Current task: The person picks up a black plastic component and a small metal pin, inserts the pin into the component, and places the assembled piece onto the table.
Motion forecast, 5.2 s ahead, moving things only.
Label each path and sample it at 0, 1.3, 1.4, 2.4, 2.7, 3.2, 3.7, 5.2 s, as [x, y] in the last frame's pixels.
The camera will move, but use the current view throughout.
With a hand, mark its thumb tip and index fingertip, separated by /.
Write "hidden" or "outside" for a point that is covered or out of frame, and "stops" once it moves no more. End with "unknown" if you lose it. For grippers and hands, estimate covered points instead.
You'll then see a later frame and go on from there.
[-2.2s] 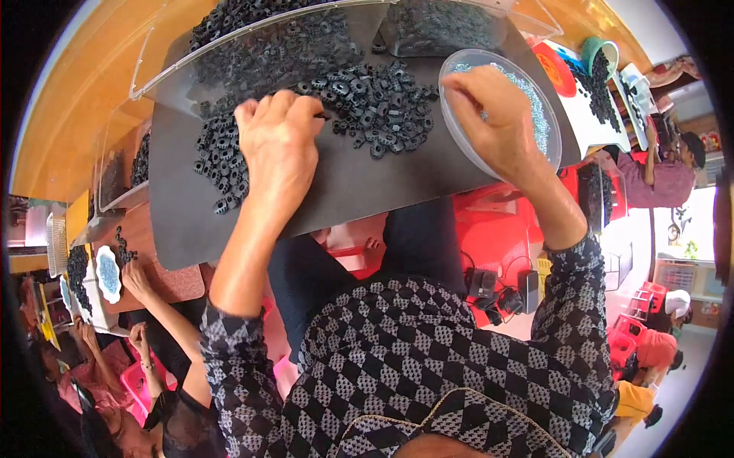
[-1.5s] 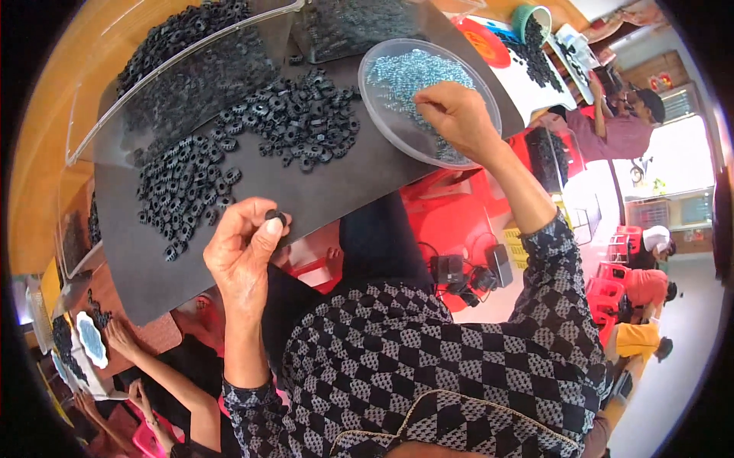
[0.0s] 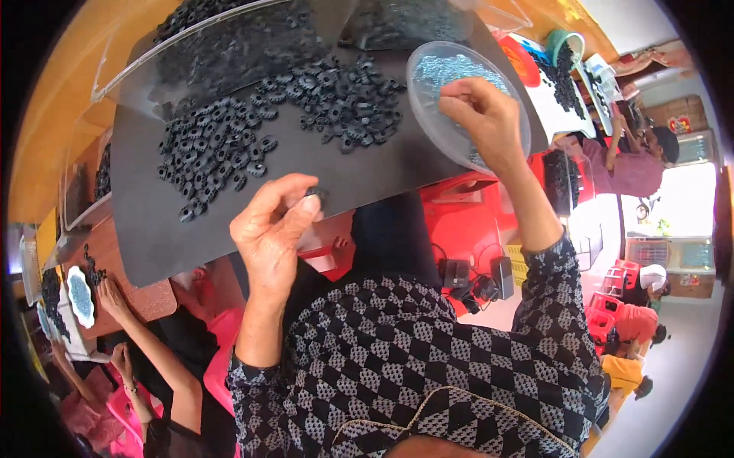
black plastic clip half: [313, 195] [322, 203] [319, 202] [309, 199] [306, 196] [302, 192] [303, 203] [321, 211]
black plastic clip half: hidden hidden hidden hidden hidden [316, 185] hidden [330, 206]
small metal spring pin: hidden [322, 199] [322, 199] [313, 196] [310, 193] [304, 188] [306, 200] hidden
left hand: [314, 199]/[306, 183] [322, 209]/[321, 191] [321, 210]/[319, 192] [311, 205]/[309, 189] [308, 202]/[306, 187] [304, 199]/[300, 182] [307, 211]/[301, 190] [326, 218]/[323, 203]
right hand: [440, 106]/[441, 95] [358, 200]/[332, 188] [361, 190]/[335, 179] [328, 143]/[314, 138] [322, 147]/[316, 141] [326, 185]/[319, 176] [325, 194]/[319, 178] [338, 210]/[345, 199]

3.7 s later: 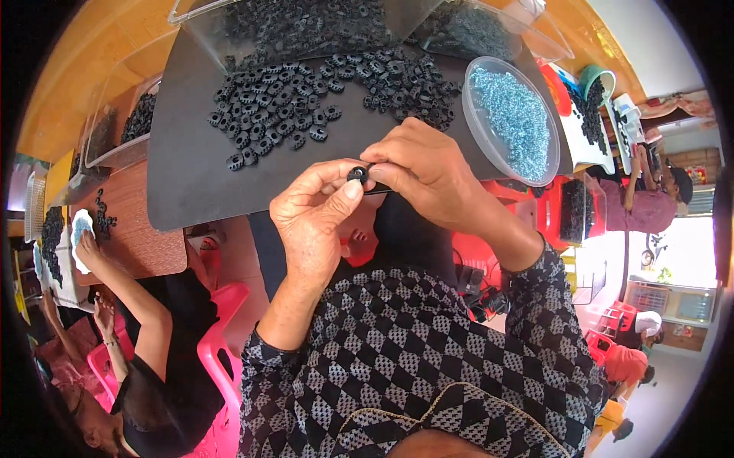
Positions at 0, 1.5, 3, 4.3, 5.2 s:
black plastic clip half: [357, 175] [370, 187] [369, 197] [361, 193] [354, 187]
black plastic clip half: hidden [381, 183] [381, 194] [373, 189] [366, 184]
left hand: [360, 183]/[356, 163] [375, 194]/[373, 180] [376, 203]/[373, 191] [368, 196]/[364, 187] [359, 192]/[357, 179]
right hand: [378, 172]/[375, 156] [389, 188]/[395, 180] [391, 205]/[398, 198] [386, 200]/[387, 195] [376, 193]/[379, 189]

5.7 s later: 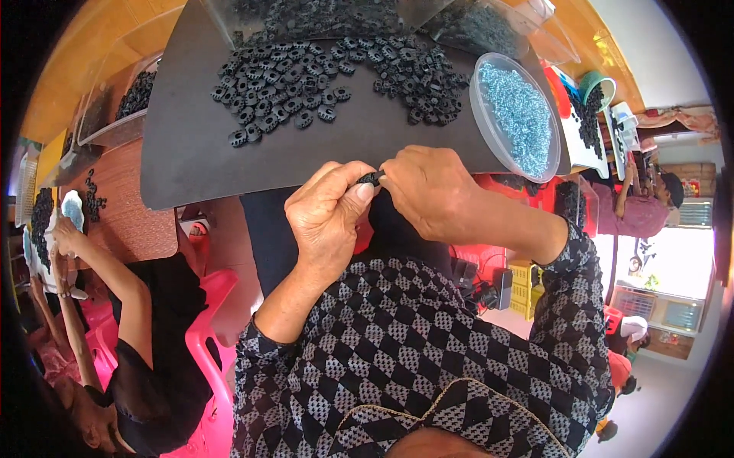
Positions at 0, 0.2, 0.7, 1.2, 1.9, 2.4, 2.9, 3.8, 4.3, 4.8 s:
black plastic clip half: [368, 179] [369, 177] [368, 176] [362, 173] [368, 177] [362, 175] [355, 165] [363, 166] [359, 169] [352, 171]
black plastic clip half: [378, 176] [379, 175] [379, 174] [376, 171] [378, 174] [371, 171] [374, 149] [376, 164] [372, 169] [364, 171]
left hand: [373, 183]/[369, 171] [376, 181]/[372, 169] [373, 179]/[371, 168] [367, 176]/[365, 167] [374, 179]/[367, 170] [366, 178]/[362, 169] [356, 170]/[357, 155] [365, 174]/[363, 158] [362, 176]/[360, 160] [358, 175]/[358, 161]
right hand: [390, 188]/[389, 183] [391, 187]/[393, 181] [392, 187]/[394, 179] [387, 185]/[388, 178] [388, 195]/[400, 182] [382, 191]/[393, 180] [384, 158]/[401, 162] [385, 171]/[402, 170] [385, 175]/[401, 174] [376, 181]/[389, 175]

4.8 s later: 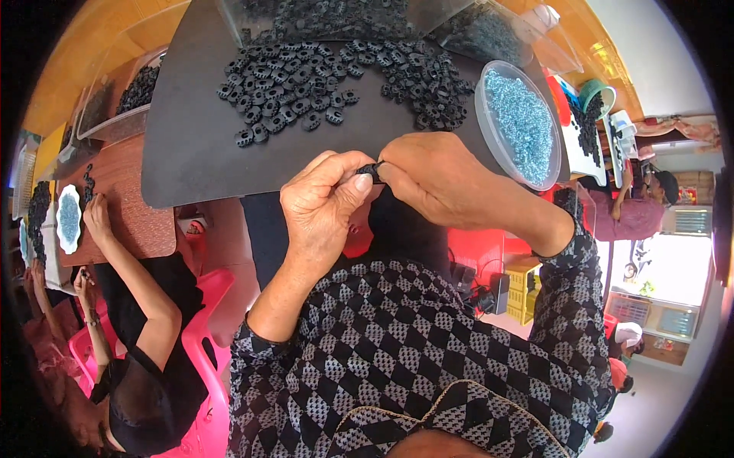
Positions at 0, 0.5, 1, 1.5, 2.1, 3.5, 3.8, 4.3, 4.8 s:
black plastic clip half: [377, 171] [380, 173] [380, 172] [379, 166] [372, 166] [379, 154] [378, 154] [377, 167] [379, 165]
right hand: [389, 181]/[401, 176] [390, 191]/[399, 180] [390, 194]/[393, 183] [383, 190]/[393, 173] [376, 178]/[376, 155] [381, 173]/[371, 144] [389, 160]/[389, 148] [386, 172]/[387, 161] [390, 169]/[389, 158]

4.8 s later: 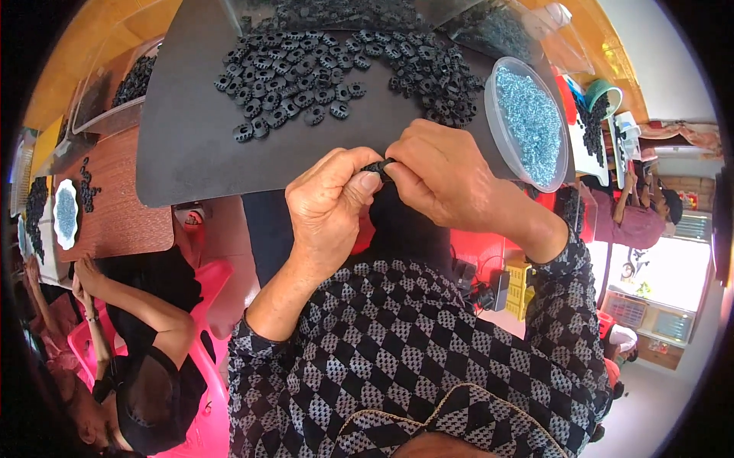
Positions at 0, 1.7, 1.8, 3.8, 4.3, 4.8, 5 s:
black plastic clip half: [373, 168] [383, 155] [382, 155] [508, 119] hidden hidden hidden
black plastic clip half: [385, 164] [389, 158] [388, 158] [513, 115] hidden hidden hidden
left hand: [375, 174]/[377, 159] [380, 158]/[384, 153] [380, 158]/[384, 152] [415, 157]/[431, 132] [359, 72]/[384, 52] [320, 72]/[329, 55] [325, 61]/[342, 45]
right hand: [397, 167]/[396, 157] [390, 177]/[406, 165] [390, 177]/[405, 165] [502, 131]/[506, 108] outside outside outside

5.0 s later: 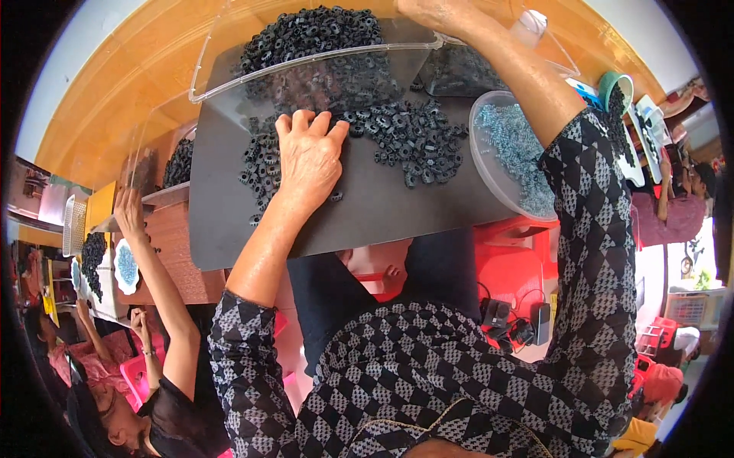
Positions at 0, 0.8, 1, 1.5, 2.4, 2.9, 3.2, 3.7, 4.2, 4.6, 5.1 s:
black plastic clip half: hidden hidden hidden hidden [391, 189] [386, 200] [391, 202] [394, 199] [398, 201] [395, 203] [388, 211]
small metal spring pin: hidden hidden hidden hidden hidden hidden hidden [475, 148] [406, 197] [400, 202] [394, 209]
left hand: [329, 140]/[340, 124] [345, 138]/[349, 138] [347, 141]/[354, 138] [358, 151]/[370, 143] [390, 192]/[390, 182] [386, 204]/[385, 191] [391, 207]/[389, 194] [392, 204]/[392, 190] [397, 207]/[394, 194] [395, 207]/[393, 193] [386, 216]/[384, 202]
right hand: outside [492, 22]/[494, 20] [489, 21]/[493, 13] [501, 58]/[499, 47] [407, 197]/[408, 187] [491, 148]/[490, 141] [494, 145]/[491, 141] [484, 154]/[486, 146] [421, 198]/[417, 191] [412, 207]/[406, 198] [407, 153]/[409, 146]

